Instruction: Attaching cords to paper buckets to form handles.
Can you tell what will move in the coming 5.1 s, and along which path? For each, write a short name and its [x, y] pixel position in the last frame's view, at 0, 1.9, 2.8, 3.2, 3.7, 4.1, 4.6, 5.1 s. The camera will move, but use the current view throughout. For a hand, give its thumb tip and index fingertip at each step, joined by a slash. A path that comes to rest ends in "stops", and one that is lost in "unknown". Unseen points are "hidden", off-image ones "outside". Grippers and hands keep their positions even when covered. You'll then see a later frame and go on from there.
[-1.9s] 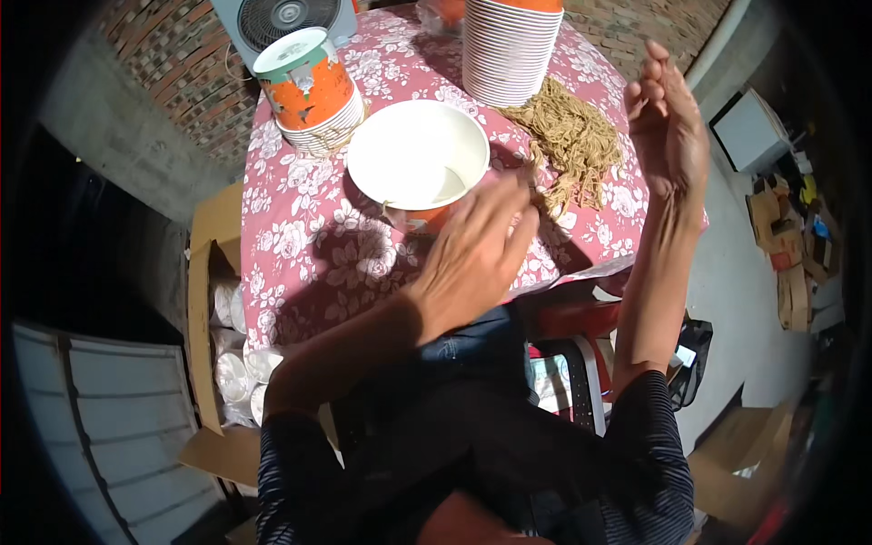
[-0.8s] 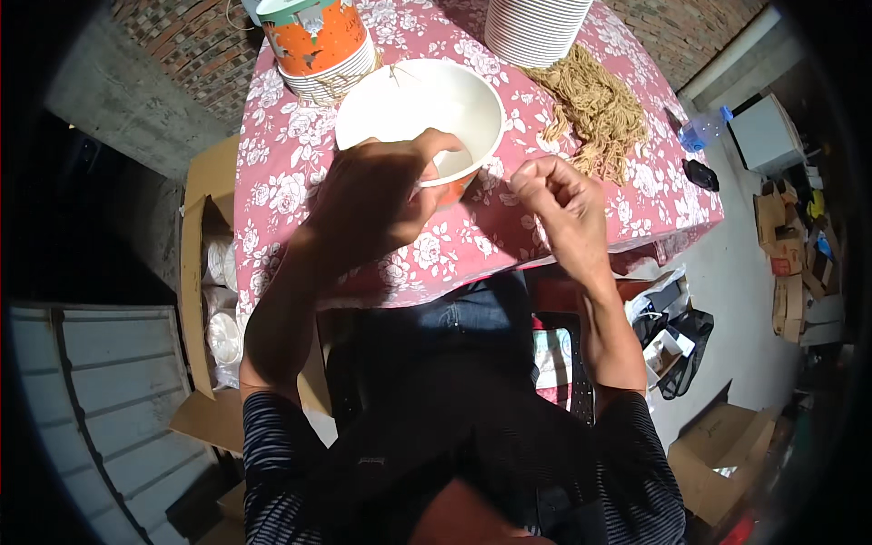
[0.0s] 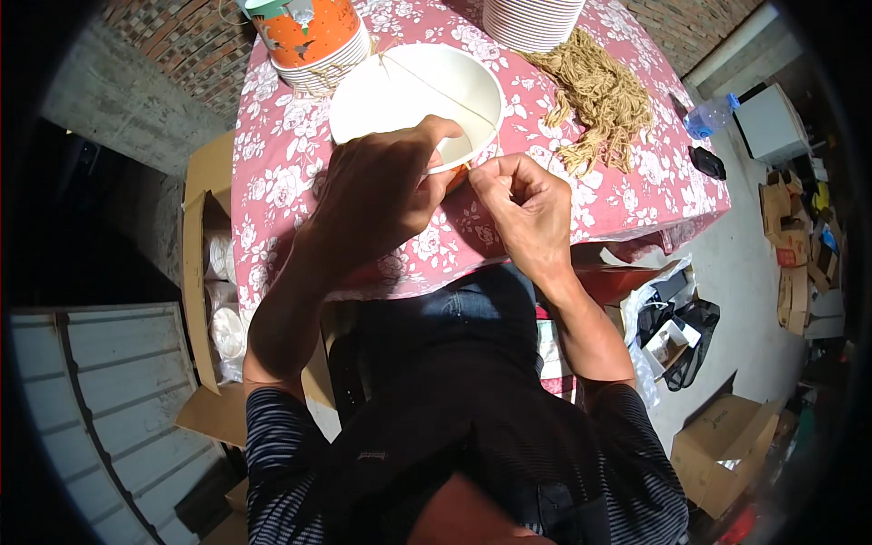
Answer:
orange printed paper bucket: [418, 114] [416, 91] [429, 120] [455, 95] [461, 127] [499, 164] [523, 173] [517, 176]
tan twine cord: [444, 98] [447, 152] [494, 184] [510, 176] [497, 124] [561, 141] [561, 63] [578, 74]
left hand: [437, 172]/[459, 133] [432, 143]/[433, 152] [459, 179]/[461, 184] [503, 186]/[487, 165] [502, 156]/[491, 162] [527, 179]/[527, 130] [571, 81]/[554, 73] [542, 132]/[533, 149]
right hand: [476, 175]/[475, 181] [462, 165]/[463, 152] [513, 176]/[526, 163] [529, 168]/[533, 153] [534, 163]/[519, 138] [568, 115]/[557, 101] [586, 73]/[566, 57] [621, 48]/[606, 23]

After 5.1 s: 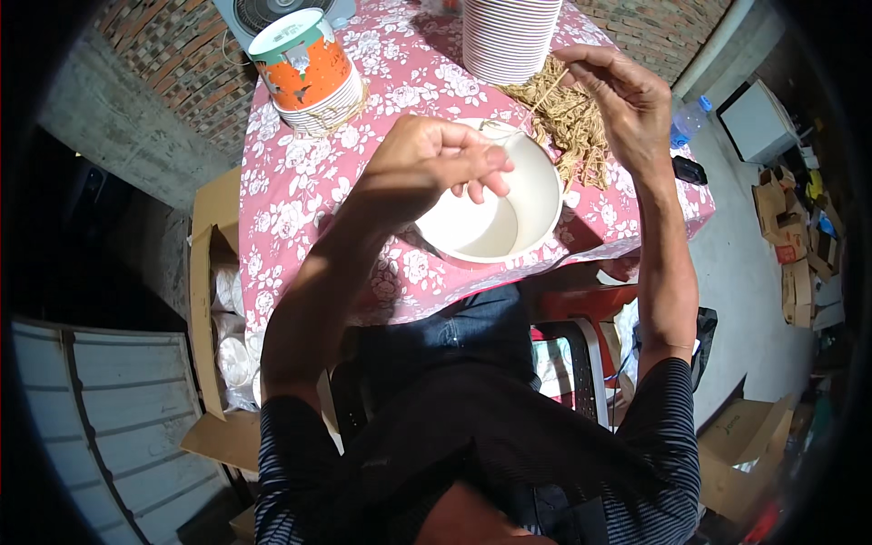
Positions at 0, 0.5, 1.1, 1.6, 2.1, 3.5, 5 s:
orange printed paper bucket: [489, 199] [479, 197] [478, 196] [480, 200] [481, 212] [434, 140] [440, 138]
tan twine cord: [535, 102] [539, 94] [538, 96] [536, 100] [506, 164] [489, 209] [499, 216]
left hand: [505, 158]/[502, 174] [513, 110]/[503, 83] [507, 126]/[524, 137] [478, 153]/[491, 166] [488, 174]/[492, 185] [454, 203]/[465, 162] [472, 199]/[479, 174]
right hand: [575, 72]/[558, 51] [576, 75]/[557, 57] [581, 54]/[563, 38] [589, 68]/[574, 52] [505, 177]/[502, 166] [503, 214]/[503, 205] [489, 206]/[488, 203]

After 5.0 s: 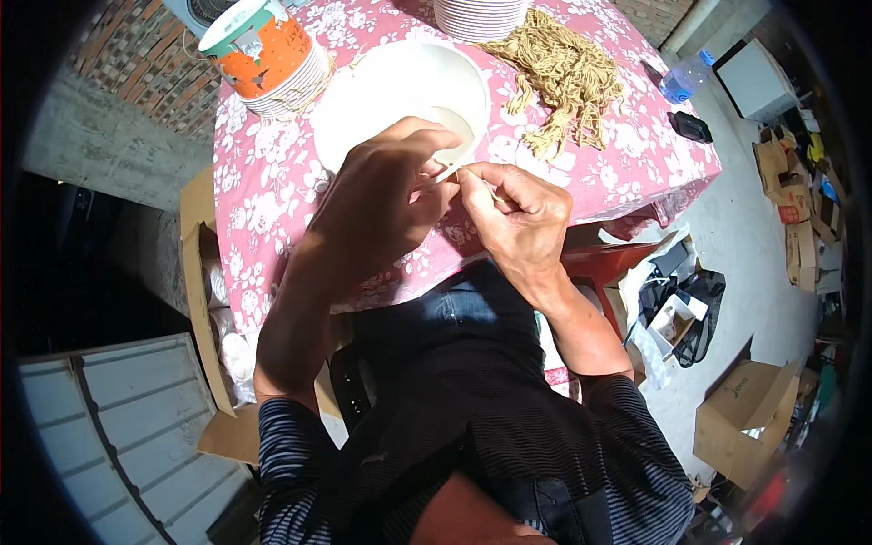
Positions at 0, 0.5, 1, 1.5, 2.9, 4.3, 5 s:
orange printed paper bucket: [405, 108] [406, 109] [382, 108] [390, 130] [469, 152] [406, 156] [415, 173]
tan twine cord: [482, 188] [458, 176] [434, 156] [422, 144] [424, 135] [368, 91] [395, 128]
left hand: [448, 173]/[455, 143] [446, 160]/[444, 171] [407, 160]/[401, 156] [361, 124]/[348, 132] [416, 143]/[409, 152] [379, 145]/[384, 163] [401, 135]/[404, 141]
right hand: [470, 178]/[469, 174] [467, 182]/[472, 182] [462, 176]/[454, 139] [440, 155]/[435, 153] [537, 58]/[514, 39] [384, 76]/[364, 39] [425, 138]/[437, 145]

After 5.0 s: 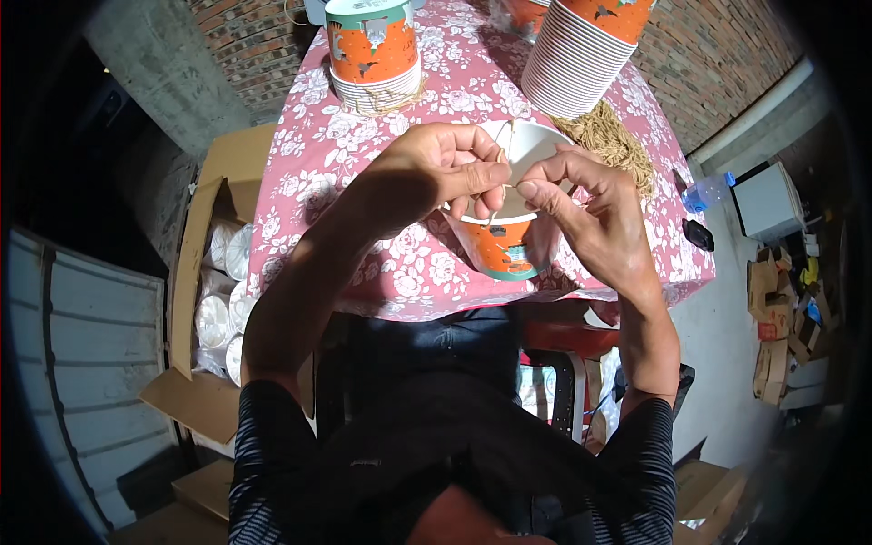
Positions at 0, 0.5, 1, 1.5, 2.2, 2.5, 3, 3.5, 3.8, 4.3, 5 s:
orange printed paper bucket: [507, 207] [505, 211] [511, 222] [519, 215] [522, 214] [520, 212] [517, 216] [522, 217] [521, 238] [556, 221] [375, 94]
tan twine cord: [504, 166] [502, 175] [529, 191] [518, 188] [515, 193] [512, 204] [516, 211] [523, 212] [519, 220] [580, 195] [393, 69]
left hand: [509, 174]/[503, 179] [495, 186]/[494, 156] [515, 212]/[509, 192] [506, 198]/[502, 190] [499, 192]/[505, 182] [496, 196]/[500, 189] [511, 195]/[510, 202] [488, 215]/[492, 214] [471, 221]/[491, 197] [489, 242]/[478, 231] [326, 17]/[329, 27]
right hand: [527, 184]/[530, 192] [527, 213]/[532, 209] [540, 192]/[529, 172] [522, 209]/[522, 215] [519, 208]/[521, 206] [528, 208]/[521, 211] [525, 226]/[537, 214] [559, 208]/[561, 211] [556, 208]/[567, 210] [653, 160]/[637, 165] [434, 177]/[470, 96]

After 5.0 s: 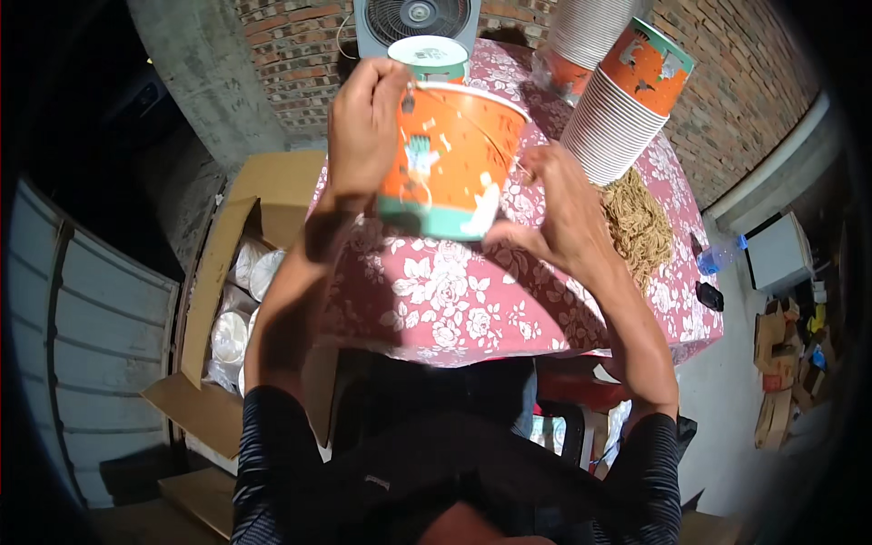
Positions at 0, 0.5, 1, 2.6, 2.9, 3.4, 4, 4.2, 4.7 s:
orange printed paper bucket: [447, 161] [425, 46] [438, 86] [429, 83] stops
tan twine cord: [461, 135] [430, 100] [444, 159] hidden hidden hidden hidden hidden hidden
orange printed paper bucket: [649, 67] [649, 67] [649, 67] [666, 76] [651, 107] [502, 198] [524, 207] [524, 207] [511, 212]
tan twine cord: hidden hidden hidden hidden hidden hidden hidden [599, 253] [557, 268]
left hand: [403, 71]/[403, 80] outside [460, 66]/[453, 58] [630, 120]/[640, 111] [696, 135]/[676, 51] [488, 252]/[508, 237] [537, 308]/[552, 299] [542, 305]/[560, 291] [482, 262]/[494, 217]
right hand: [487, 243]/[528, 172] [483, 16]/[491, 41] [503, 86]/[506, 96] [722, 29]/[716, 33] [748, 106]/[743, 102] [640, 281]/[640, 266] [595, 277]/[592, 272] [605, 268]/[601, 265] [561, 274]/[556, 277]

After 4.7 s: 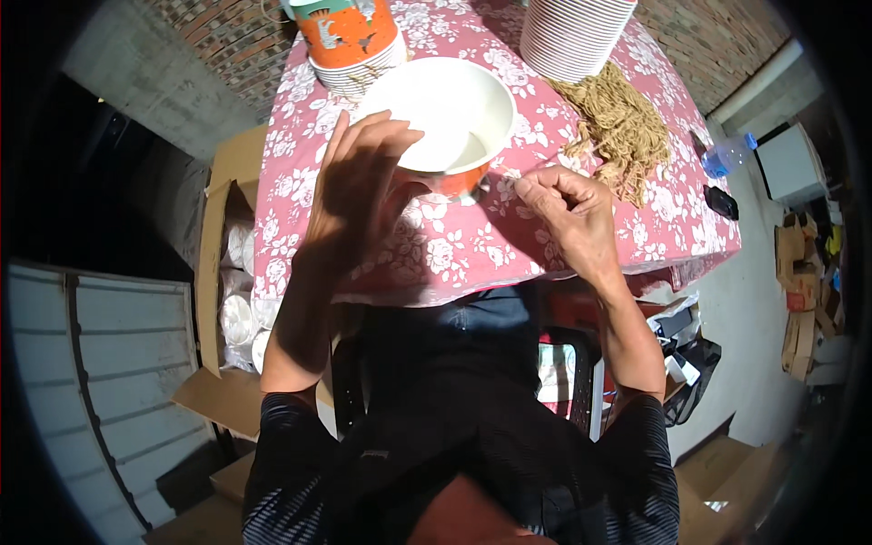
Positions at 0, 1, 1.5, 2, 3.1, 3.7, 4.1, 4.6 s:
orange printed paper bucket: [443, 125] [449, 151] [447, 168] [434, 157] [438, 155] [444, 125] [447, 114] [443, 114]
tan twine cord: [515, 178] [501, 160] [511, 157] [471, 114] [477, 112] [454, 161] stops
left hand: [425, 188]/[419, 135] [389, 143]/[399, 137] [402, 199]/[410, 172] [414, 148]/[430, 140] [421, 160]/[422, 147] [439, 168]/[427, 135] [441, 172]/[444, 129] [446, 180]/[459, 124]
right hand: [521, 185]/[517, 189] [508, 168]/[499, 168] [518, 174]/[512, 172] [483, 129]/[475, 132] [483, 135]/[478, 135] [466, 181]/[462, 183] [468, 177]/[465, 181] [474, 164]/[469, 170]

